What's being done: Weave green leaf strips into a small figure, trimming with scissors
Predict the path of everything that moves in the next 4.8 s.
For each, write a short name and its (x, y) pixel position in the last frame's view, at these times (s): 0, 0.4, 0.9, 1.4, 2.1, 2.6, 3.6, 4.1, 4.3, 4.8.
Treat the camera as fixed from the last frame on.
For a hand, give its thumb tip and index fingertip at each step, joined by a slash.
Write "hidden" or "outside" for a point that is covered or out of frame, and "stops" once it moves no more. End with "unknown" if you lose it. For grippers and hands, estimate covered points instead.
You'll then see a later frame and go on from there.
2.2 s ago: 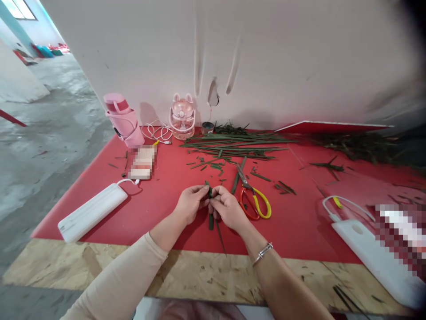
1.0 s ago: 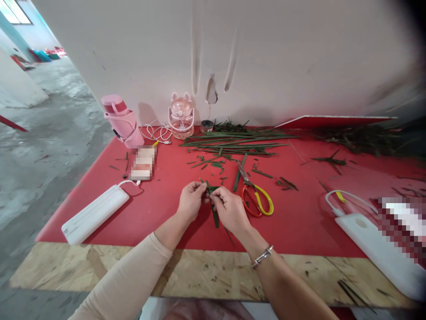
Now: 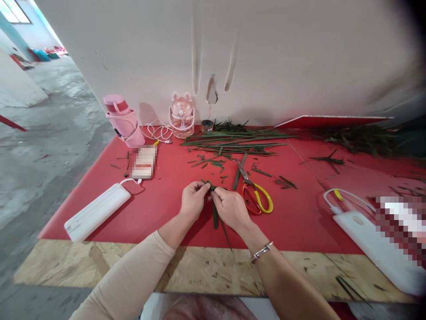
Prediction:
left hand: (212, 184)/(208, 189) (207, 179)/(206, 182) (211, 182)/(211, 181) (216, 188)/(212, 185) (213, 185)/(212, 183) (211, 182)/(208, 190) (211, 183)/(207, 184) (214, 185)/(212, 184) (212, 183)/(210, 182) (218, 188)/(218, 186)
right hand: (214, 192)/(215, 201) (234, 184)/(229, 185) (226, 184)/(227, 186) (222, 189)/(223, 185) (223, 186)/(228, 188) (224, 184)/(228, 187) (217, 191)/(214, 189) (217, 190)/(215, 188) (224, 186)/(226, 181) (224, 186)/(221, 187)

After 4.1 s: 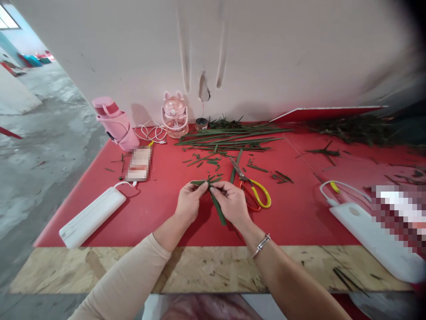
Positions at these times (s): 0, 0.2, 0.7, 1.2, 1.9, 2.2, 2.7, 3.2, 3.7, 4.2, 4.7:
left hand: (209, 183)/(207, 183) (206, 182)/(205, 181) (213, 186)/(213, 184) (205, 183)/(205, 175) (209, 191)/(213, 189) (207, 188)/(211, 185) (188, 174)/(190, 170) (208, 183)/(209, 184) (212, 191)/(215, 193) (209, 188)/(209, 188) (207, 183)/(206, 180)
right hand: (211, 189)/(210, 187) (218, 184)/(220, 179) (218, 184)/(216, 186) (217, 185)/(215, 187) (213, 189)/(214, 196) (213, 189)/(214, 197) (217, 183)/(217, 187) (216, 183)/(219, 184) (215, 187)/(212, 191) (213, 186)/(210, 190) (216, 184)/(214, 186)

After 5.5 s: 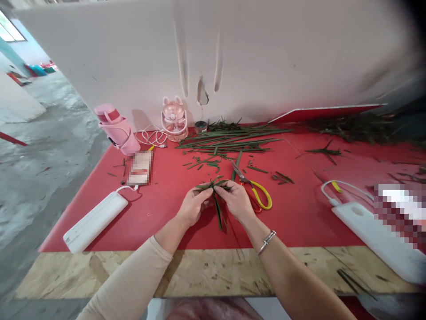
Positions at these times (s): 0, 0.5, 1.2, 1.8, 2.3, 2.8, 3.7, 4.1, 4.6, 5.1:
woven green leaf figure: (214, 189) (206, 188) (209, 182) (209, 193) (197, 184) (208, 190) (215, 190) (215, 189) (217, 186) (208, 188)
left hand: (211, 189)/(212, 186) (203, 184)/(208, 186) (208, 188)/(207, 187) (212, 192)/(210, 188) (199, 182)/(201, 187) (206, 185)/(205, 186) (207, 179)/(209, 176) (209, 186)/(207, 184) (214, 186)/(214, 180) (207, 187)/(207, 186)
right hand: (214, 187)/(215, 186) (219, 185)/(219, 189) (216, 187)/(217, 184) (207, 199)/(213, 207) (213, 228)/(206, 225) unknown

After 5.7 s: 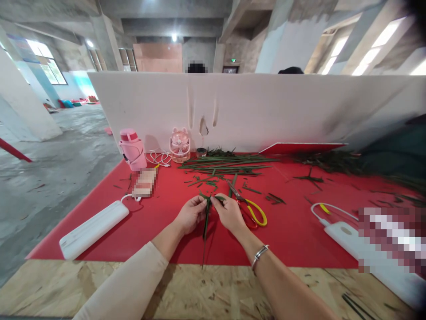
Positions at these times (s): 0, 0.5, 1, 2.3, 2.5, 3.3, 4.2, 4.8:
woven green leaf figure: (208, 204) (212, 202) (204, 195) (205, 193) (206, 194) (201, 192) (204, 195) (204, 199)
left hand: (209, 201)/(206, 204) (212, 202)/(212, 203) (207, 198)/(207, 201) (206, 196)/(199, 203) (207, 197)/(204, 203) (207, 197)/(204, 198) (206, 197)/(204, 201) (201, 198)/(200, 195)
right hand: (212, 197)/(212, 204) (212, 195)/(215, 206) (215, 197)/(211, 198) (208, 202)/(208, 197) (211, 197)/(209, 199) (214, 198)/(214, 193) (211, 203)/(212, 209) (243, 185)/(238, 192)

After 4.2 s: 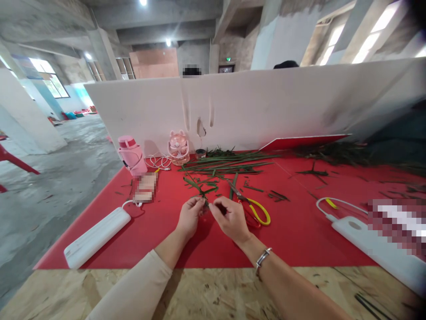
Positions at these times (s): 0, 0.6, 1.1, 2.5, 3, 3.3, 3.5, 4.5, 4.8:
woven green leaf figure: (203, 196) (205, 199) (204, 198) (218, 223) stops
short wide green leaf piece: hidden (238, 216) (238, 216) (214, 201) (208, 207) (208, 208) (212, 212) (212, 215) (214, 211)
left hand: (205, 198)/(204, 202) (201, 199)/(200, 196) (201, 199)/(199, 195) (213, 203)/(213, 205) (212, 207)/(211, 203) (211, 208)/(209, 203) (214, 212)/(212, 205) (209, 212)/(213, 207) (212, 211)/(212, 204)
right hand: (211, 204)/(211, 210) (242, 184)/(238, 191) (253, 205)/(250, 195) (220, 206)/(210, 202) (212, 206)/(214, 204) (214, 207)/(214, 204) stops

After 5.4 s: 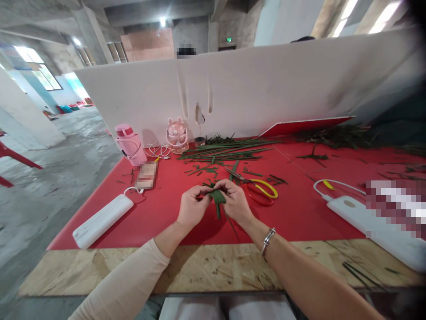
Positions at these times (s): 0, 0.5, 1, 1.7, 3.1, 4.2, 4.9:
short wide green leaf piece: (217, 196) (219, 194) (211, 196) (211, 193) (211, 191) (210, 192) (207, 193)
right hand: (217, 192)/(216, 190) (216, 193)/(215, 190) (214, 193)/(212, 192) (214, 193)/(212, 193) (214, 194)/(213, 195) (213, 194)/(213, 191) (212, 196)/(208, 194)

